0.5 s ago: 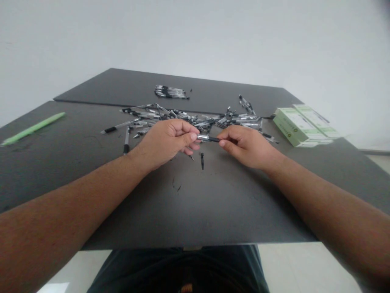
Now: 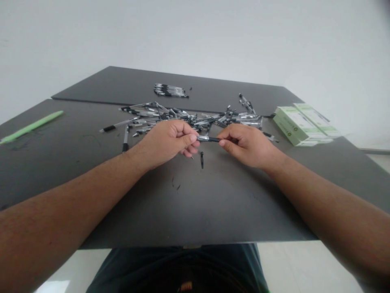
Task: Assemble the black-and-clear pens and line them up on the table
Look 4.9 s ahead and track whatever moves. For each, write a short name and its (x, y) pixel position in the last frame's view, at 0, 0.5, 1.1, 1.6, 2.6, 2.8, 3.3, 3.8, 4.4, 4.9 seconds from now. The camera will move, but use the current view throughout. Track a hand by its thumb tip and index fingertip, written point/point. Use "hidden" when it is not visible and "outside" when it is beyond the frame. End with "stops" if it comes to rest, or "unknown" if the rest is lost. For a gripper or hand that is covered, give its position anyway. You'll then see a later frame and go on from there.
black-and-clear pen: (213, 139) (212, 141) (219, 130) (191, 102) (172, 95) (172, 96) (179, 96) stops
clear pen cap with black clip: (202, 138) (202, 140) (211, 127) (183, 101) hidden hidden hidden hidden hidden hidden
left hand: (202, 139)/(195, 140) (201, 141)/(196, 141) (195, 137)/(195, 142) (199, 139)/(199, 146) (204, 143)/(202, 148) (202, 143)/(201, 148) (197, 141)/(200, 146) (196, 141)/(197, 147) (197, 144)/(197, 149) (197, 145)/(198, 150)
right hand: (220, 143)/(218, 145) (220, 144)/(218, 147) (229, 132)/(223, 134) (199, 102)/(197, 103) (179, 97)/(179, 98) (179, 97)/(180, 98) (233, 114)/(233, 114) (254, 126)/(252, 124) (249, 135)/(244, 134) (248, 137)/(247, 140)

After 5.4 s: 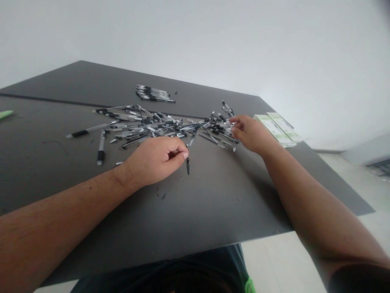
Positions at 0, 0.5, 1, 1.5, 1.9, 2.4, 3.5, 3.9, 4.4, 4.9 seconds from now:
black-and-clear pen: (219, 142) (217, 143) (218, 144) (220, 145) (215, 146) (218, 142) (218, 139) (218, 140) (212, 143) (201, 153)
thin pen ink refill: hidden hidden hidden hidden (194, 143) hidden hidden hidden (187, 142) (191, 153)
left hand: (184, 154)/(185, 157) (184, 156)/(186, 160) (184, 156)/(186, 160) (184, 157)/(185, 161) (181, 143)/(181, 131) (176, 136)/(175, 140) (168, 130)/(168, 135) (168, 130)/(167, 135) (179, 141)/(179, 145) (185, 155)/(185, 155)
right hand: (233, 129)/(229, 125) (223, 145)/(222, 145) (224, 146)/(224, 147) (228, 148)/(228, 152) (221, 153)/(222, 155) (220, 149)/(219, 142) (222, 142)/(223, 144) (221, 143)/(224, 144) (218, 147)/(218, 146) (212, 157)/(209, 154)

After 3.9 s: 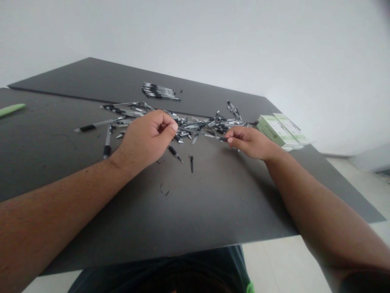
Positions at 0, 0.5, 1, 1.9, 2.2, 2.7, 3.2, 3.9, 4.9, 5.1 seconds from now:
black-and-clear pen: (222, 139) (216, 142) (205, 151) (213, 140) (215, 136) (212, 138) (210, 140) (211, 141) (207, 145) (206, 146)
thin pen ink refill: hidden (191, 140) (194, 151) hidden hidden hidden hidden hidden hidden hidden
left hand: (173, 127)/(172, 132) (183, 139)/(183, 142) (189, 153)/(189, 153) (177, 144)/(181, 144) (173, 137)/(178, 136) (181, 143)/(183, 145) (180, 146)/(185, 145) (184, 138)/(187, 139) (188, 142)/(190, 142) (189, 145)/(190, 145)
right hand: (225, 142)/(228, 143) (222, 146)/(222, 145) (216, 155)/(213, 153) (218, 147)/(219, 144) (221, 144)/(220, 141) (218, 145)/(218, 143) (217, 147)/(216, 145) (217, 147)/(217, 145) (218, 149)/(215, 148) (217, 150)/(214, 149)

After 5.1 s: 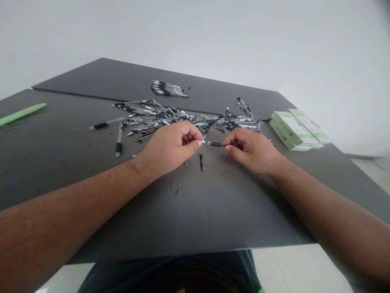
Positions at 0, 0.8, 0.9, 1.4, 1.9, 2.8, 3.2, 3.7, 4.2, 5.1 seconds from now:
left hand: (198, 142)/(199, 143) (198, 147)/(200, 148) (199, 148)/(201, 147) (202, 147)/(201, 148) (200, 146)/(202, 144) (200, 147)/(199, 149) (200, 147)/(199, 149) (200, 148)/(199, 150) stops
right hand: (228, 148)/(225, 147) (225, 150)/(221, 152) (225, 151)/(223, 152) (226, 152)/(221, 151) (225, 151)/(220, 150) (225, 152)/(223, 149) (227, 150)/(222, 154) (226, 151)/(224, 155) (225, 153)/(223, 156) (225, 156)/(224, 156)

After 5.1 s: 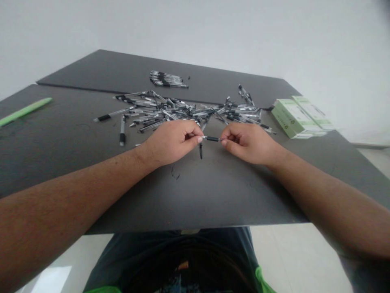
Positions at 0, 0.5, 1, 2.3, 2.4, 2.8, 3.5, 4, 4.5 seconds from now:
black-and-clear pen: (213, 138) (213, 138) (212, 139) (210, 138) (210, 139) (210, 137) (209, 135) (209, 136) (226, 120)
left hand: (200, 139)/(200, 140) (200, 138)/(200, 140) (200, 139)/(200, 141) (197, 137)/(197, 141) (197, 138)/(197, 142) (197, 136)/(196, 141) (196, 134)/(195, 140) (196, 134)/(196, 139) (195, 130)/(195, 134)
right hand: (223, 144)/(223, 144) (223, 144)/(224, 145) (222, 143)/(222, 144) (222, 142)/(220, 144) (222, 142)/(220, 144) (223, 140)/(222, 142) (224, 139)/(221, 139) (223, 140)/(223, 141) (234, 123)/(235, 124)

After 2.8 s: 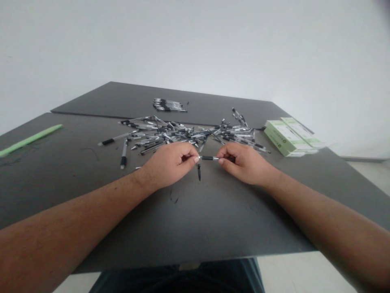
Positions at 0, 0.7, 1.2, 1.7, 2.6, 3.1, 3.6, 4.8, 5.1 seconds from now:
black-and-clear pen: (208, 158) (207, 156) (207, 157) (223, 141) (220, 138) (219, 141) (216, 142) (213, 143) (213, 144)
clear pen cap with black clip: hidden hidden hidden hidden hidden hidden (169, 143) (182, 132) (188, 140)
left hand: (196, 158)/(195, 162) (195, 156)/(194, 161) (195, 156)/(195, 160) (193, 152)/(194, 155) (192, 151)/(200, 152) (171, 140)/(179, 142) (161, 144)/(167, 144) (177, 133)/(180, 131) (187, 142)/(186, 138)
right hand: (221, 161)/(220, 162) (222, 159)/(219, 159) (221, 160)/(221, 162) (230, 144)/(231, 145) (228, 140)/(228, 139) (229, 146)/(228, 146) (227, 148)/(226, 148) (225, 150)/(224, 150) (225, 150)/(223, 150)

